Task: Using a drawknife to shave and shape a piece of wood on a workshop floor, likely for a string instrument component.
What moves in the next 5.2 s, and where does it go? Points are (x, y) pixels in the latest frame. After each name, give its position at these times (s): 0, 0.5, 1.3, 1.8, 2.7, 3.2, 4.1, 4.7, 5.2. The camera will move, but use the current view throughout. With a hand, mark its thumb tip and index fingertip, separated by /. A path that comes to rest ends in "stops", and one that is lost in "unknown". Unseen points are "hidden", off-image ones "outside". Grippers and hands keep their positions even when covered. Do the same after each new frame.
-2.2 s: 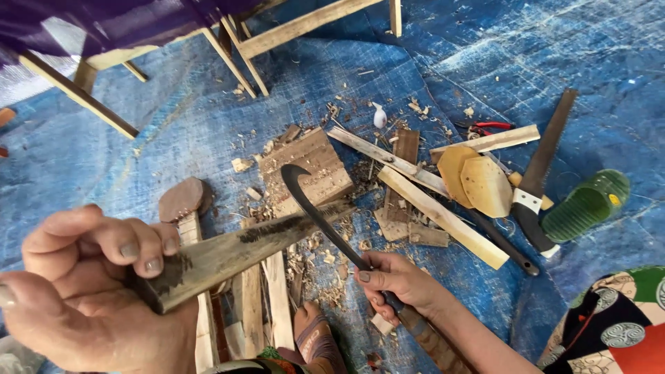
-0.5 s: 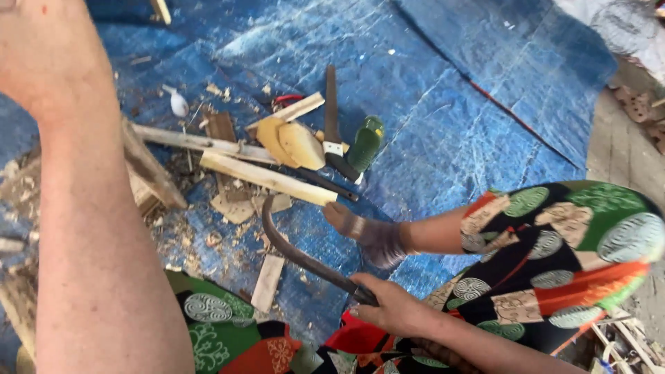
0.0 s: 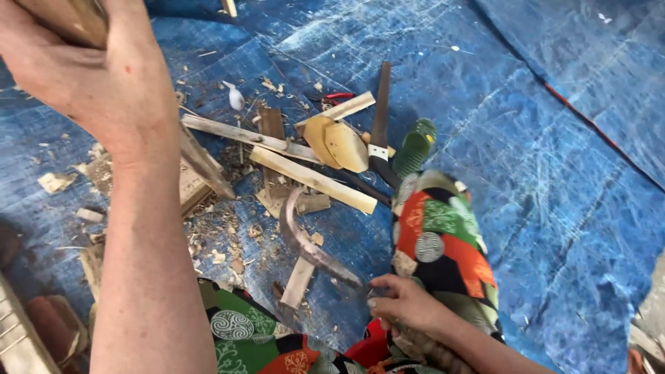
long weathered wood piece: (189, 148) (227, 83) (248, 145) (238, 156) (214, 166) (208, 160) (213, 179) (204, 160) (205, 159)
hooked knife with wooden handle: (348, 278) (360, 254) (295, 229) (282, 239) (270, 239) (274, 238) (266, 257) (274, 238) (271, 232)
left hand: outside/(66, 8) outside (72, 99)/(113, 113) (30, 144)/(92, 139) outside/(45, 144) outside/(40, 137) outside/(42, 142) outside/(22, 108) outside/(18, 116)
right hand: (375, 306)/(368, 291) (385, 262)/(375, 278) (347, 254)/(329, 268) (341, 267)/(312, 267) (326, 275)/(315, 270) (330, 279)/(321, 276) (327, 287)/(303, 284) (327, 275)/(319, 275) (327, 279)/(321, 275)

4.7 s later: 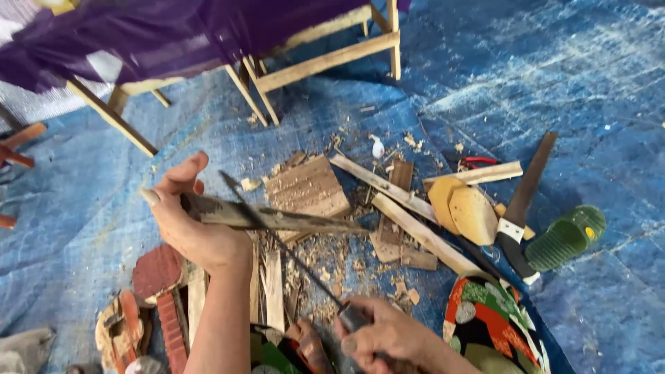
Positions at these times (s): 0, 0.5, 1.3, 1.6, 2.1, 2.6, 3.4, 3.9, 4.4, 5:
hooked knife with wooden handle: (321, 287) (322, 281) (326, 280) (320, 293) (319, 290) (320, 291) (327, 291) (326, 295) (321, 304) (338, 294)
left hand: (148, 199)/(195, 171) (145, 204)/(191, 175) (144, 202)/(189, 175) (145, 206)/(189, 180) (142, 196)/(183, 176) (141, 199)/(184, 175) (141, 206)/(179, 186) (151, 206)/(186, 186) (155, 209)/(190, 189) (155, 204)/(190, 182)
right hand: (347, 343)/(345, 338) (347, 346)/(348, 338) (353, 345)/(338, 325) (348, 343)/(341, 315) (344, 344)/(342, 333) (349, 342)/(342, 331) (345, 342)/(340, 334) (349, 346)/(344, 340) (354, 358)/(346, 346) (353, 334)/(348, 331)

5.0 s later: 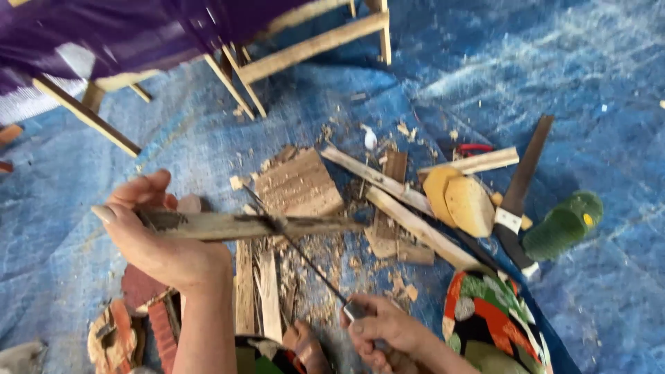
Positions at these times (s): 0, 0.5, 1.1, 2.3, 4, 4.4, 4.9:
long weathered wood piece: (250, 225) (254, 226) (258, 222) (255, 205) (268, 214) stops
hooked knife with wooden handle: (327, 284) (329, 284) (331, 279) (327, 266) hidden (329, 270) (340, 266)
left hand: (99, 215)/(143, 183) (110, 203)/(143, 184) (136, 205)/(143, 184) (105, 193)/(136, 170) (146, 203)/(165, 182) (139, 195)/(168, 174) (136, 194)/(174, 181)
right hand: (346, 324)/(340, 320) (352, 321)/(345, 316) (349, 318)/(343, 314) (350, 306)/(342, 304) unknown

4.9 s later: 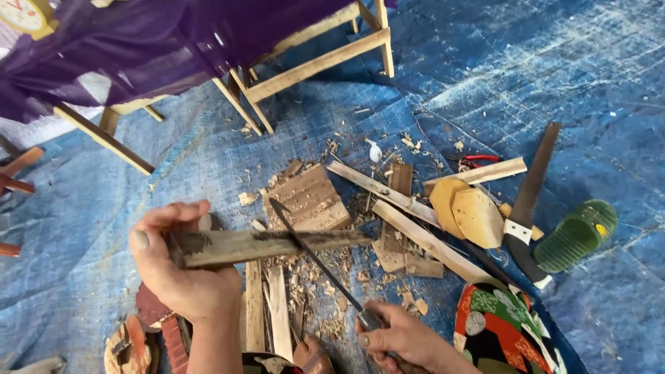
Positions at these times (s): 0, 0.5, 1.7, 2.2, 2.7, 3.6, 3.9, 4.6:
long weathered wood piece: (268, 244) (291, 252) (288, 251) (289, 259) (281, 255) (287, 249) (287, 243) (275, 250)
hooked knife with wooden handle: (345, 293) (329, 318) (332, 305) (356, 296) (352, 277) (355, 276) (313, 293) (310, 304)
left hand: (132, 235)/(171, 219) (145, 262)/(203, 259) (143, 243)/(184, 246) (203, 255)/(214, 263) (232, 292)/(221, 269) (157, 254)/(193, 251) (159, 247)/(193, 247) (149, 251)/(171, 247)
right hand: (361, 337)/(359, 330) (366, 364)/(360, 356) (361, 343)/(349, 326) (383, 340)/(377, 323) (374, 322)/(366, 318) (355, 316)/(361, 314) (336, 352)/(332, 340) (332, 356)/(332, 340)

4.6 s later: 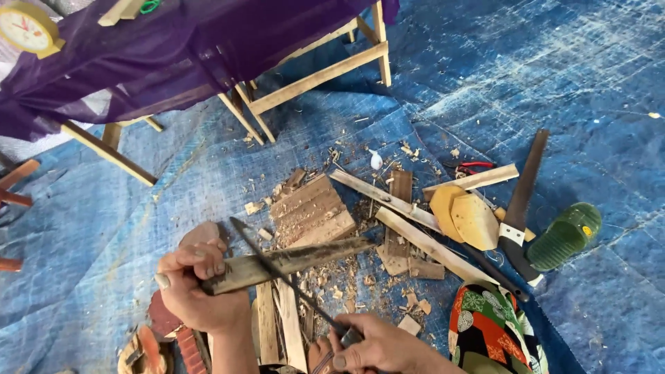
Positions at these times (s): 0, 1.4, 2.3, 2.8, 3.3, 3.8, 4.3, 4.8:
long weathered wood piece: (288, 262) (290, 258) (293, 252) (291, 256) (287, 263) (281, 265) (277, 268) (275, 267)
hooked knife with wooden handle: (318, 310) (322, 309) (334, 303) (334, 302) (324, 305) stops
left hand: (175, 266)/(196, 262) (177, 262)/(201, 263) (187, 257)/(210, 257) (179, 258)/(208, 256) (156, 272)/(198, 268) (146, 277)/(184, 272) stops
right hand: (340, 357)/(338, 342) (342, 366)/(341, 352) (347, 362)/(345, 345) (348, 343)/(346, 335) (336, 358)/(339, 352) (335, 354)/(338, 350) stops

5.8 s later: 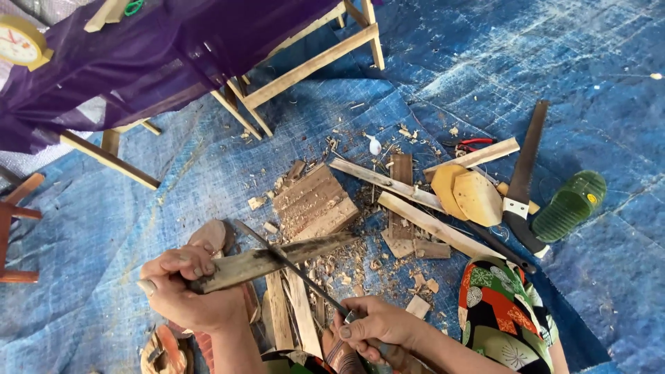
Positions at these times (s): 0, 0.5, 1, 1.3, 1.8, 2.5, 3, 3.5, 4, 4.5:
long weathered wood piece: (272, 259) (271, 257) (271, 260) (271, 261) (273, 264) (276, 251) (275, 252) (270, 258) (265, 270) (249, 277)
hooked knife with wooden handle: (325, 296) (325, 294) (326, 300) (323, 304) (326, 303) (316, 310) (318, 306) (327, 295) (335, 297) (333, 297)
left hand: (156, 271)/(178, 273) (146, 272)/(176, 270) (153, 271)/(179, 271) (150, 278)/(178, 273) (153, 281)/(181, 278) (154, 272)/(182, 265) (144, 276)/(181, 267) (155, 275)/(186, 267) (175, 268)/(190, 272) (183, 266)/(196, 257)
right hand: (340, 335)/(342, 334) (341, 337)/(344, 334) (342, 337)/(343, 332) (341, 351)/(342, 343) (340, 347)/(342, 342) (345, 352)/(343, 344) (342, 351)/(344, 343) (343, 340)/(349, 335) (351, 336)/(350, 328) (348, 330)/(348, 327)

